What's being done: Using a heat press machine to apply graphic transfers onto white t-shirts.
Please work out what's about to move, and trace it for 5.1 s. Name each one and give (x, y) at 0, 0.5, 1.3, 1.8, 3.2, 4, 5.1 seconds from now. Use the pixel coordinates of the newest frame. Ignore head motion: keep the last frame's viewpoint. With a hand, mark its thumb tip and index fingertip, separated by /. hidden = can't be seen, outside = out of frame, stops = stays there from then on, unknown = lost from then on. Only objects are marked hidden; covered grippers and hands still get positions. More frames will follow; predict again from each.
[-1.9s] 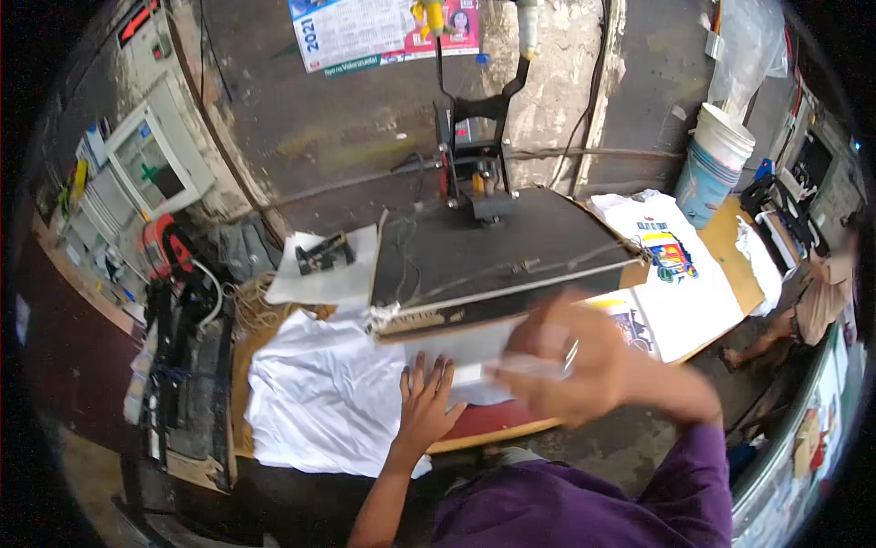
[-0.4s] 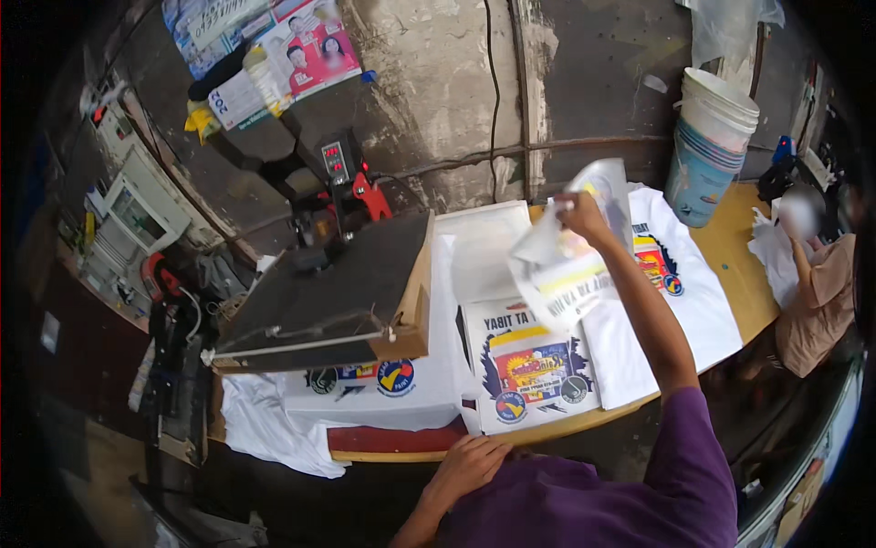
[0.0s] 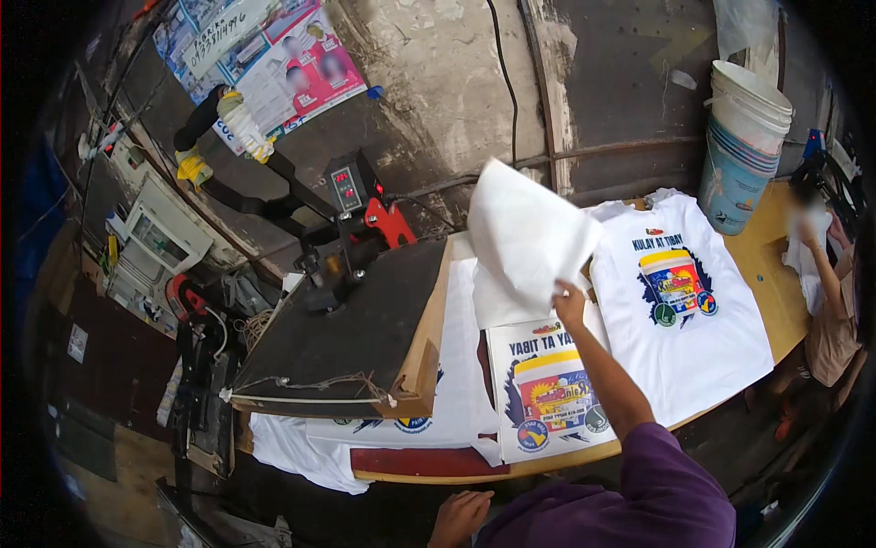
used translucent transfer sheet: (527, 240) (530, 269) (523, 274) (516, 271) stops
white shirt with printed graphic: (445, 384) (445, 384) (445, 384) (445, 384) (548, 468) (630, 478) (666, 319)
left hand: (493, 504)/(494, 495) (485, 497)/(486, 488) (488, 505)/(491, 497) (390, 485)/(392, 482) (340, 525)/(341, 494) (449, 491)/(435, 462) (616, 394)/(619, 379)
right hand: (559, 294)/(561, 278) (536, 306)/(539, 296) (526, 321)/(533, 314) (510, 372)/(512, 369) (753, 478)/(743, 471) unknown

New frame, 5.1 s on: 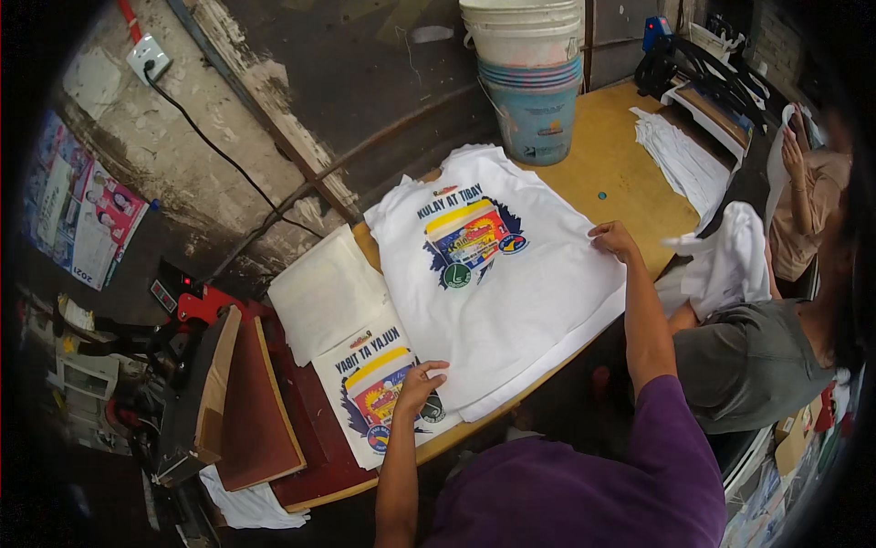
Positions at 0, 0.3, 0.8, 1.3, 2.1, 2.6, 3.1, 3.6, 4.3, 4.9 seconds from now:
white shirt with printed graphic: (490, 278) (489, 274) (500, 279) (469, 288) stops
plain white shirt: (249, 506) (249, 506) (249, 506) (249, 506) (249, 506) (249, 506) (249, 506) (249, 506) (249, 506) (250, 462)
left hand: (443, 377)/(443, 361) (428, 379)/(425, 369) (464, 413)/(457, 393) (451, 451)/(446, 433) (287, 486)/(279, 490) (289, 489)/(283, 491) (380, 503)/(382, 504) (425, 499)/(425, 496) outside outside
right hand: (596, 243)/(591, 226) (608, 245)/(602, 232) (627, 273)/(616, 256) (571, 290)/(564, 269) (482, 330)/(485, 323) (484, 321)/(493, 317) (482, 320)/(489, 317) (478, 329)/(488, 317) (345, 522)/(353, 520) (251, 443)/(255, 440)

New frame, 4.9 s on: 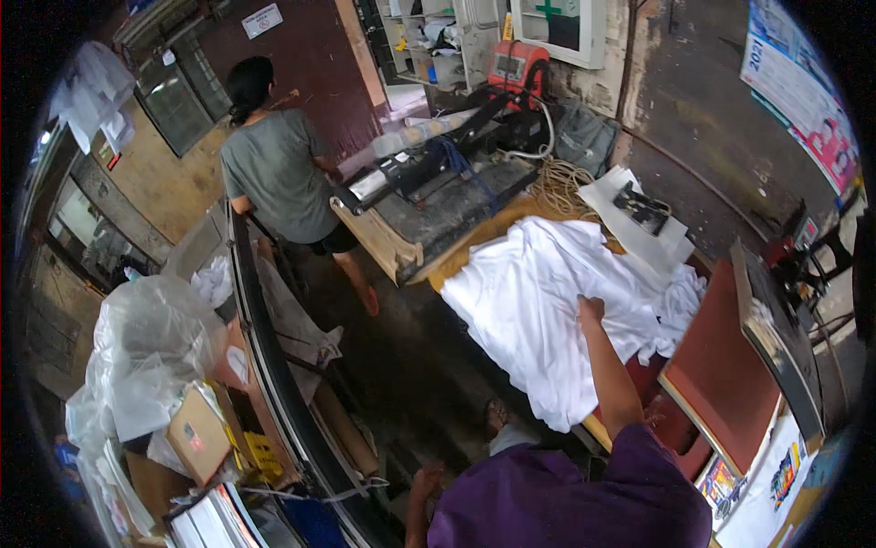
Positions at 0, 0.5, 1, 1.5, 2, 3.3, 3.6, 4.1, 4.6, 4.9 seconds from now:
plain white shirt: (545, 315) (510, 303) (434, 307) (461, 343) (515, 396) (505, 346) (577, 449) (589, 450) outside outside
left hand: (430, 479)/(432, 475) (408, 390)/(411, 386) (451, 320)/(461, 309) (462, 365)/(471, 375) (527, 368)/(531, 376) (501, 246)/(503, 246) (561, 422)/(575, 422) (604, 483)/(606, 475) (640, 509)/(648, 503) (654, 514)/(648, 511)
right hand: (554, 303)/(558, 307) (585, 271)/(582, 266) (511, 322)/(517, 314) (562, 316)/(571, 301) (540, 391)/(548, 395) (644, 538)/(643, 522) (622, 482)/(618, 477) (626, 490)/(629, 483) (650, 516)/(650, 512) (663, 534)/(667, 530)

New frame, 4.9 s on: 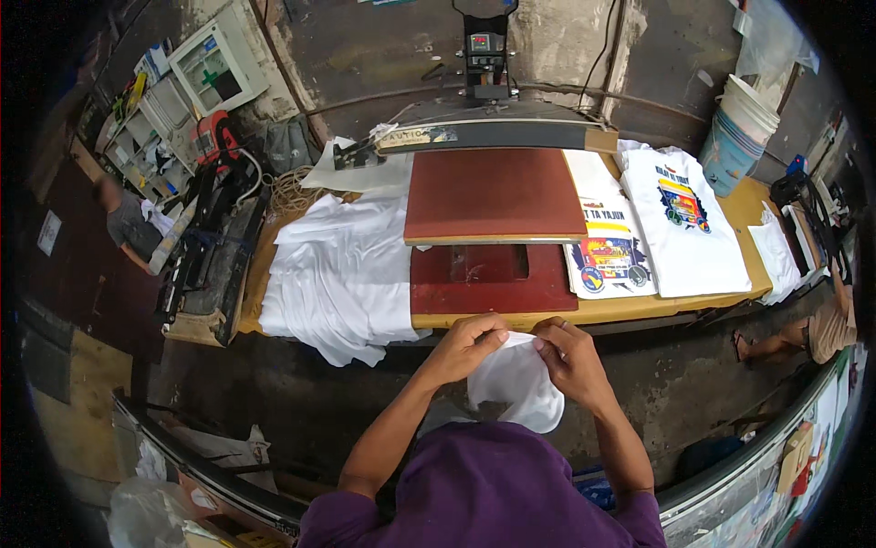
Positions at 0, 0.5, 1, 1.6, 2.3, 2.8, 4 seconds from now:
plain white shirt: (513, 379) (519, 343) (509, 295) (496, 248) (510, 295) (487, 241) (496, 233)
left hand: (505, 334)/(504, 337) (467, 334)/(472, 321) (352, 292)/(360, 266) (386, 269)/(384, 245) (371, 289)/(351, 244) (347, 160)/(347, 148) (401, 208)/(408, 209)
right hand: (538, 345)/(539, 339) (595, 328)/(597, 302) (655, 251)/(650, 242) (611, 240)/(610, 229) (643, 273)/(647, 231) (619, 136)/(619, 126) (590, 211)/(589, 200)

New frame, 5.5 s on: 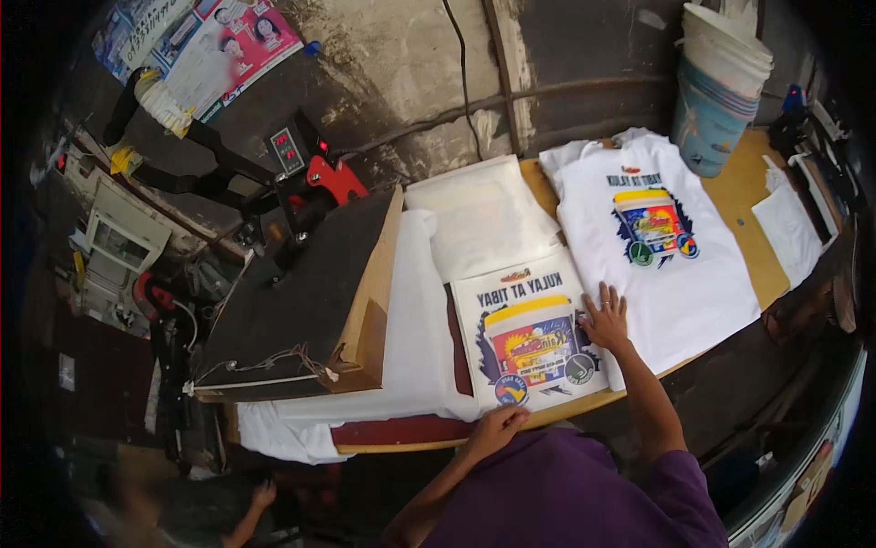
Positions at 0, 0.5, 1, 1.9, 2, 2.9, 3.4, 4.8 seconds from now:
plain white shirt: (411, 329) (411, 329) (411, 329) (411, 329) (411, 329) (411, 329) (368, 393) (387, 341)
left hand: (521, 419)/(523, 416) (468, 338)/(453, 332) (466, 332)/(443, 332) (488, 323)/(473, 323) (517, 328)/(510, 323) (436, 446)/(447, 436) (271, 375)/(278, 369) (255, 397)/(251, 388)
right hand: (583, 319)/(588, 293) (585, 324)/(586, 301) (584, 324)/(586, 302) (587, 321)/(587, 303) (588, 320)/(587, 302) (593, 313)/(592, 295) (519, 302)/(518, 285) (534, 310)/(525, 282)

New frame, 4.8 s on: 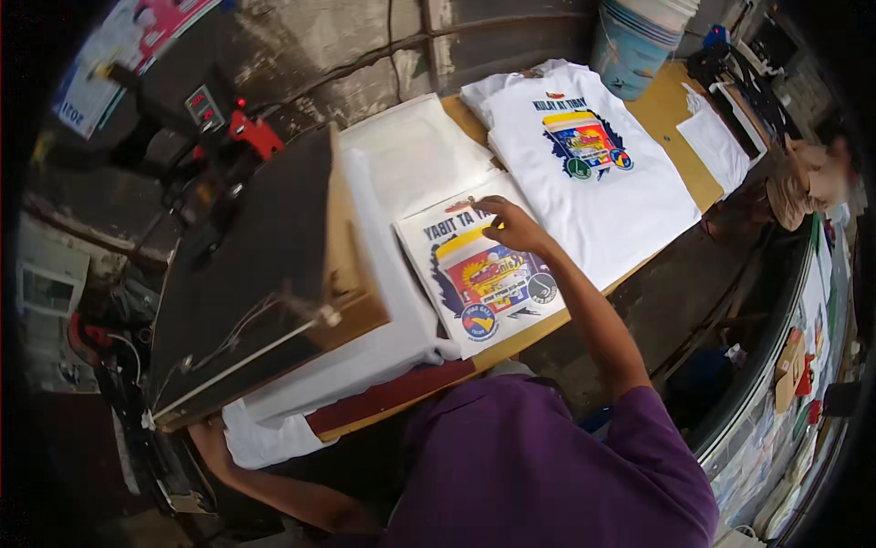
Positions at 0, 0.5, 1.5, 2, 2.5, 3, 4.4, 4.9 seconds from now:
transfer sheet with mirrored graphic: (486, 271) (486, 271) (473, 268) (489, 261) (493, 252) (534, 309) (325, 400) (315, 321)
left hand: (215, 413)/(208, 404) (496, 293)/(493, 275) (416, 265)/(411, 264) (441, 265)/(437, 262) (451, 255)/(445, 254) (495, 336)/(461, 307) (263, 448)/(241, 419) (248, 365)/(238, 339)
right hand: (485, 233)/(469, 207) (538, 226)/(535, 205) (546, 231)/(540, 212) (552, 231)/(546, 211) (519, 306)/(505, 272) (552, 331)/(545, 320) (436, 366)/(419, 324) (391, 296)/(381, 264)

